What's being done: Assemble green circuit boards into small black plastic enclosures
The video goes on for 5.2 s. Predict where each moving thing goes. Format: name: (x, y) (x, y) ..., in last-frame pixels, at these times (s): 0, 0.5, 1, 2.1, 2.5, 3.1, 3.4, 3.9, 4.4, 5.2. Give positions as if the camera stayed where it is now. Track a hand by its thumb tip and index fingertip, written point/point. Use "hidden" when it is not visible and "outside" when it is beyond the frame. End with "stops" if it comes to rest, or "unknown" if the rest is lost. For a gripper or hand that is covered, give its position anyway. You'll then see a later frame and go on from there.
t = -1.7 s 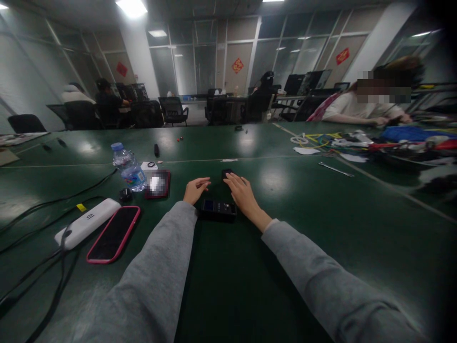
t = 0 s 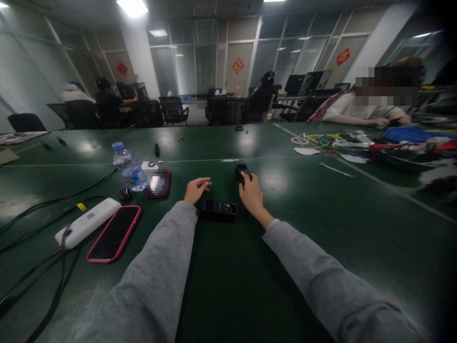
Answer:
black plastic enclosure: (243, 172) (259, 162) (257, 173) (260, 175) stops
black plastic enclosure: (218, 210) (218, 210) (218, 210) (217, 206) (219, 184) (222, 176) (221, 176) (204, 169) (200, 180) (201, 177)
left hand: (209, 183)/(210, 178) (209, 182)/(210, 178) (209, 183)/(210, 178) (209, 181)/(209, 177) (199, 177)/(199, 172) (199, 178)/(200, 173) (199, 178)/(201, 173) (188, 175)/(190, 171) (192, 176)/(194, 172) (201, 179)/(203, 174)
right hand: (242, 184)/(243, 173) (258, 174)/(261, 161) (258, 181)/(260, 170) (226, 216)/(212, 197) (222, 190)/(223, 179) (220, 187)/(225, 173) (221, 188)/(224, 173) (204, 185)/(208, 168) (199, 188)/(201, 176) (223, 185)/(222, 177)

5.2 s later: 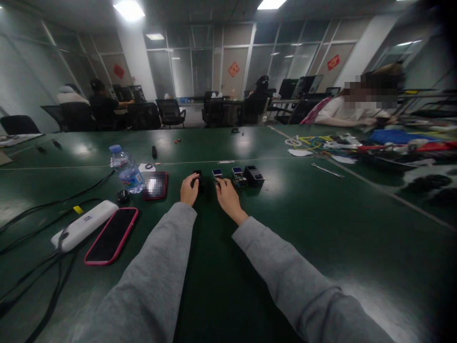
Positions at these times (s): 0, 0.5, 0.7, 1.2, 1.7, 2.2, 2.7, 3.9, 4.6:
right hand: (219, 186)/(218, 179) (216, 187)/(215, 179) (216, 187)/(216, 179) (238, 184)/(240, 176) (233, 186)/(235, 179) (252, 179)/(256, 170) (251, 182)/(254, 174) (262, 175)/(259, 173) (243, 180)/(240, 179)

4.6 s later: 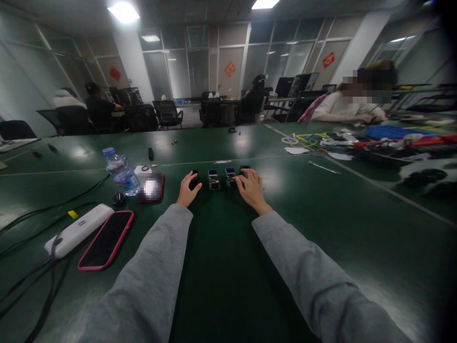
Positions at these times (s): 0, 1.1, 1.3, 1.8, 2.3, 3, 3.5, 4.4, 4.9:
right hand: (238, 179)/(236, 179) (247, 177)/(249, 171) (247, 179)/(249, 172) (246, 180)/(248, 171) (246, 181)/(248, 172) (244, 181)/(249, 172) (248, 178)/(251, 172) (253, 176)/(258, 173) (255, 176)/(258, 175)

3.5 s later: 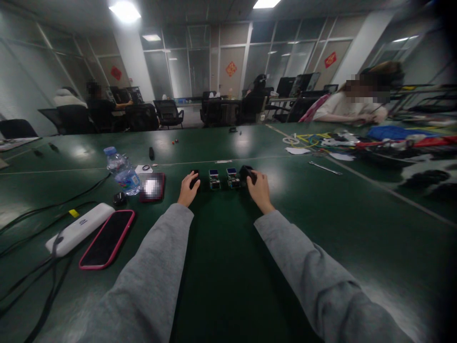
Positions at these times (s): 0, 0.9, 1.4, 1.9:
right hand: (249, 178)/(252, 172) (254, 176)/(259, 173) (256, 176)/(259, 175) (258, 176)/(260, 178)

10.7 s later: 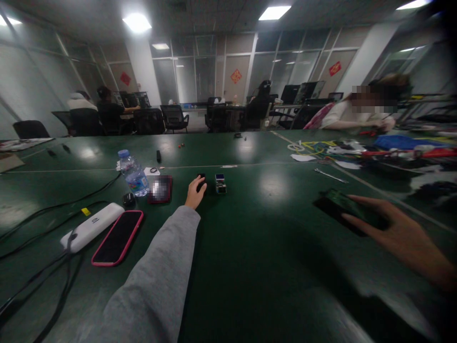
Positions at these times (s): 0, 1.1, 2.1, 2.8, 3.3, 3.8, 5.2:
green circuit board with small screen: (220, 184) (220, 184) (224, 184) (279, 191) hidden hidden hidden
black enclosure with green board fitted: (350, 212) (222, 228) stops
right hand: (348, 216)/(346, 198) (216, 197)/(216, 185) (228, 193)/(224, 184) (281, 200)/(286, 191) unknown

